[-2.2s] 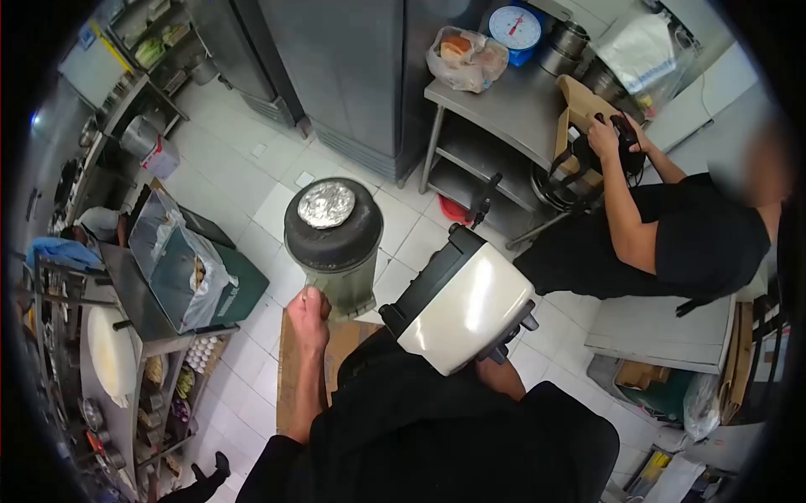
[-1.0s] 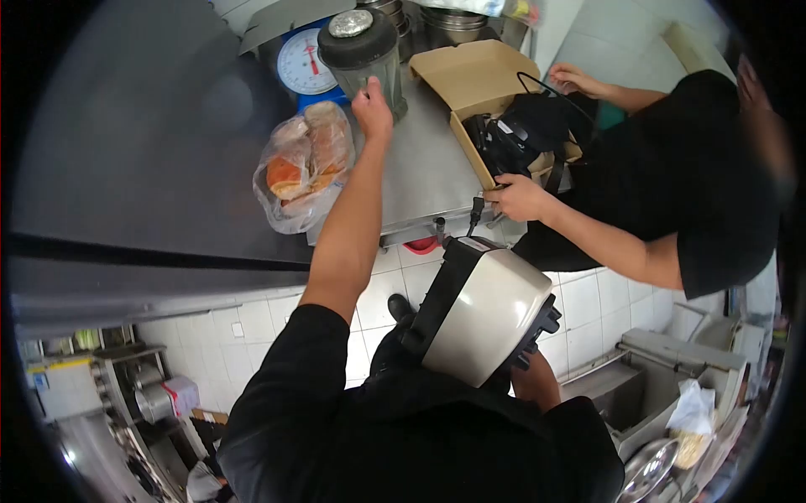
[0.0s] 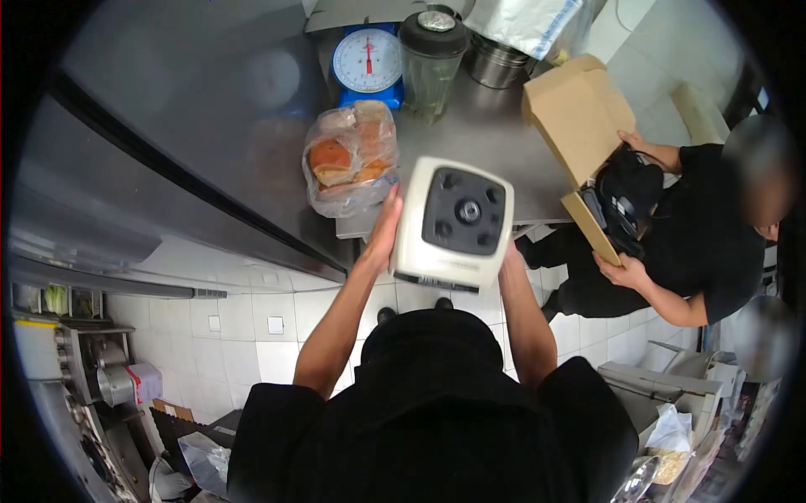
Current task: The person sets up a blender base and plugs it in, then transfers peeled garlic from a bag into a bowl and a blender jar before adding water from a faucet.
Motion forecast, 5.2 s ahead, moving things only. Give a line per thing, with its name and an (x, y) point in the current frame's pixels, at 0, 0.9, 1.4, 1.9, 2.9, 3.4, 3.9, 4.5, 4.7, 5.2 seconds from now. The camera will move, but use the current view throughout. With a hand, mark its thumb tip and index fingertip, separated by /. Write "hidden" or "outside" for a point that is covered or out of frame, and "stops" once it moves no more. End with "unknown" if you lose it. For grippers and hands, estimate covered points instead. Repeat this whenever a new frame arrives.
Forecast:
cream and black blender base: (453, 224) (534, 173) (542, 132) (499, 152) (533, 139) (535, 128) stops
black power cord with plug: hidden hidden hidden hidden (522, 108) (549, 138) (548, 156) (574, 100) (582, 78) (534, 115)
left hand: (396, 197)/(398, 187) (488, 141)/(507, 153) (497, 141)/(504, 140) (453, 159)/(452, 156) (543, 100)/(520, 90) (537, 88)/(503, 84) (541, 86)/(506, 82) (542, 89)/(504, 84) (552, 91)/(516, 85) (539, 86)/(505, 82)
right hand: (488, 206)/(476, 202) (583, 157)/(561, 153) (564, 123)/(577, 115) (590, 170)/(590, 164) (525, 121)/(516, 111) (554, 137)/(550, 139) (542, 157)/(534, 150) (579, 132)/(580, 131) (596, 70)/(587, 70) (564, 122)/(560, 111)

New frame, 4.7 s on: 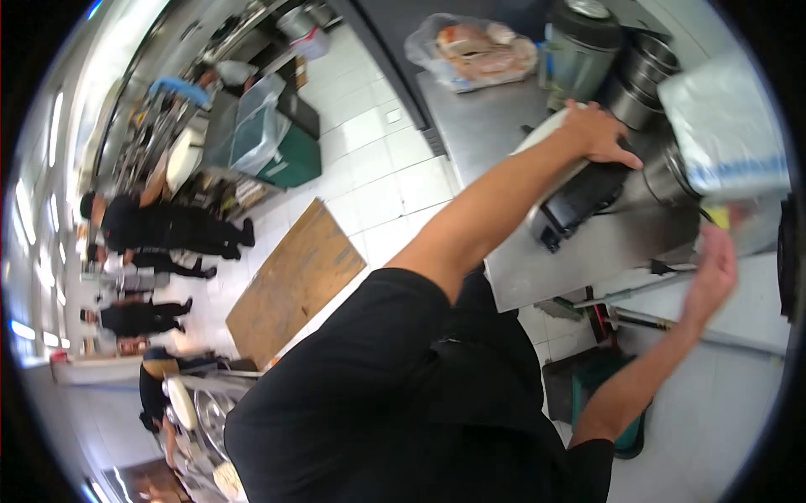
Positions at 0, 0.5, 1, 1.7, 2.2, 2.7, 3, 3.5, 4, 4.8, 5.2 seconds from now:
cream and black blender base: (573, 182) (575, 176) (571, 173) (576, 164) (580, 182) stops
black power cord with plug: (686, 214) (637, 238) (626, 230) (599, 214) (664, 229) (614, 269) (587, 249) (571, 278) (611, 299) (637, 302) (596, 347)
left hand: (637, 174)/(622, 137) (635, 160)/(618, 126) (644, 172)/(623, 139) (639, 156)/(617, 134) stops
right hand: (713, 232)/(706, 223) (645, 289)/(660, 282) (583, 240)/(584, 242) (610, 209)/(610, 214) (655, 264)/(671, 248) (588, 233)/(601, 213) (581, 248)/(583, 241) (562, 264)/(560, 258) (615, 247)/(611, 247) (665, 365)/(662, 368) (626, 398)/(629, 399)

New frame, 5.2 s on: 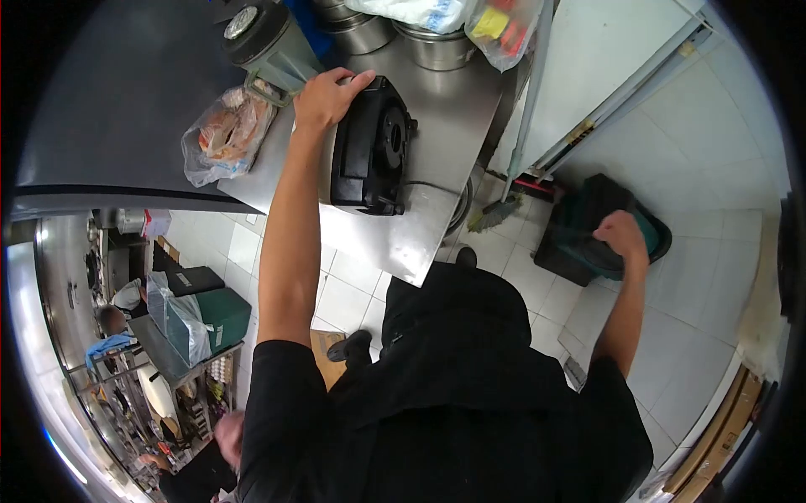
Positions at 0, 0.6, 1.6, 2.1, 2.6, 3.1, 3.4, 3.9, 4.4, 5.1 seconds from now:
cream and black blender base: (368, 145) (348, 148) (348, 148) (358, 141) (354, 120) (364, 107) stops
black power cord with plug: (529, 226) (594, 179) (464, 169) (374, 248) (381, 267) (479, 237) (555, 255) (708, 275) (732, 282) (597, 171)
left hand: (372, 75)/(351, 79) (603, 224)/(611, 170) (299, 212)/(308, 200) (305, 160)/(329, 150) (297, 135)/(288, 111) (336, 118)/(317, 87) (320, 113)/(297, 87) (532, 268)/(548, 240) (548, 379)/(600, 352) (597, 170)/(604, 174)
right hand: (599, 233)/(602, 230) (675, 189)/(679, 166) (560, 119)/(553, 85) (364, 126)/(387, 114) (402, 131)/(399, 129) (574, 218)/(570, 200) (709, 309)/(737, 278) unknown

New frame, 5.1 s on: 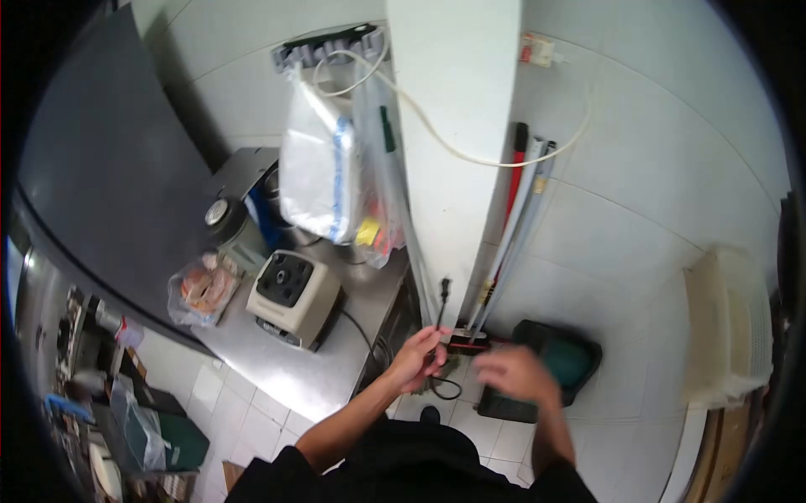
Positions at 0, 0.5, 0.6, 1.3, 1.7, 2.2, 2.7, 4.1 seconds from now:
black power cord with plug: (438, 333) (373, 349) (367, 345) (333, 308) (329, 258) (323, 247) (326, 236) (286, 272)
white power adapter with cable: (536, 50) (536, 50) (531, 51) (514, 176) (376, 206) (349, 190) (413, 117) outside
left hand: (436, 333)/(447, 334) (378, 363)/(383, 363) (373, 363)/(377, 363) (348, 288)/(355, 275) (341, 219)/(355, 188) (316, 203)/(319, 174) (340, 203)/(351, 190) (296, 269)/(305, 265)
right hand: (485, 375)/(482, 361) (546, 67)/(543, 35) (542, 63)/(537, 36) (500, 208)/(507, 147) (349, 230)/(373, 192) (335, 214)/(344, 172) (386, 143)/(418, 113) outside

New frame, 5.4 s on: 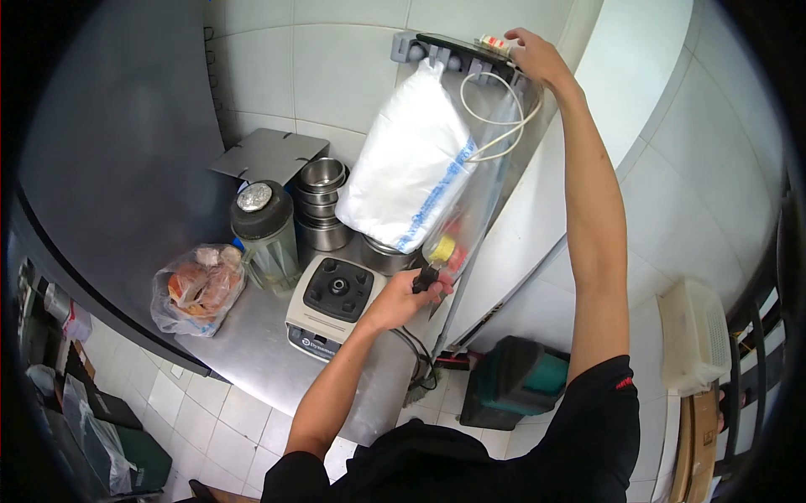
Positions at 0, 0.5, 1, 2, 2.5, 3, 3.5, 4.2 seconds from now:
black power cord with plug: (416, 296) (407, 299) (408, 302) (403, 307) (418, 318) (420, 312) (519, 344) (526, 273)
white power adapter with cable: (499, 47) (499, 30) (466, 33) (485, 45) stops
left hand: (442, 287)/(449, 283) (421, 290)/(429, 287) (426, 290)/(432, 288) (415, 298)/(423, 296) (444, 313)/(450, 312) (437, 312)/(447, 309) (511, 358)/(512, 318) (463, 420)/(454, 420)
right hand: (505, 53)/(502, 37) (498, 34)/(506, 30) (473, 40)/(476, 34) (502, 98)/(494, 82) (521, 155)/(523, 157) (545, 177)/(542, 164) (511, 341)/(507, 338) (616, 201)/(611, 197)

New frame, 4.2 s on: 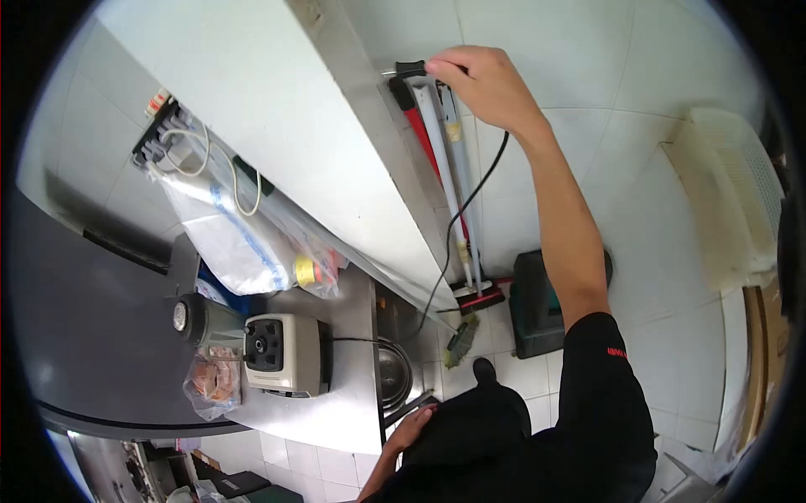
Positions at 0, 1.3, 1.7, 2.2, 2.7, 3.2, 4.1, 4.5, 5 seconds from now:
clear blender jar with black lid: (212, 323) (212, 323) (212, 323) (212, 323) (212, 323) (212, 323) (213, 389) (270, 502) outside
cream and black blender base: (287, 355) (287, 355) (287, 355) (287, 355) (288, 364) (293, 374) stops
black power cord with plug: (466, 201) (434, 157) (454, 204) (454, 204) (454, 204) (430, 279) (423, 265) (423, 265) hidden
left hand: (435, 414)/(438, 408) (428, 417)/(431, 411) (368, 416)/(376, 399) (239, 381)/(254, 374) (246, 394)/(264, 383) (242, 392)/(257, 388) (206, 416)/(217, 421) outside outside
right hand: (434, 75)/(434, 71) outside (532, 66)/(526, 44) (291, 319)/(295, 308) (294, 329)/(298, 321) (334, 359)/(337, 356) (388, 452)/(392, 447) outside outside

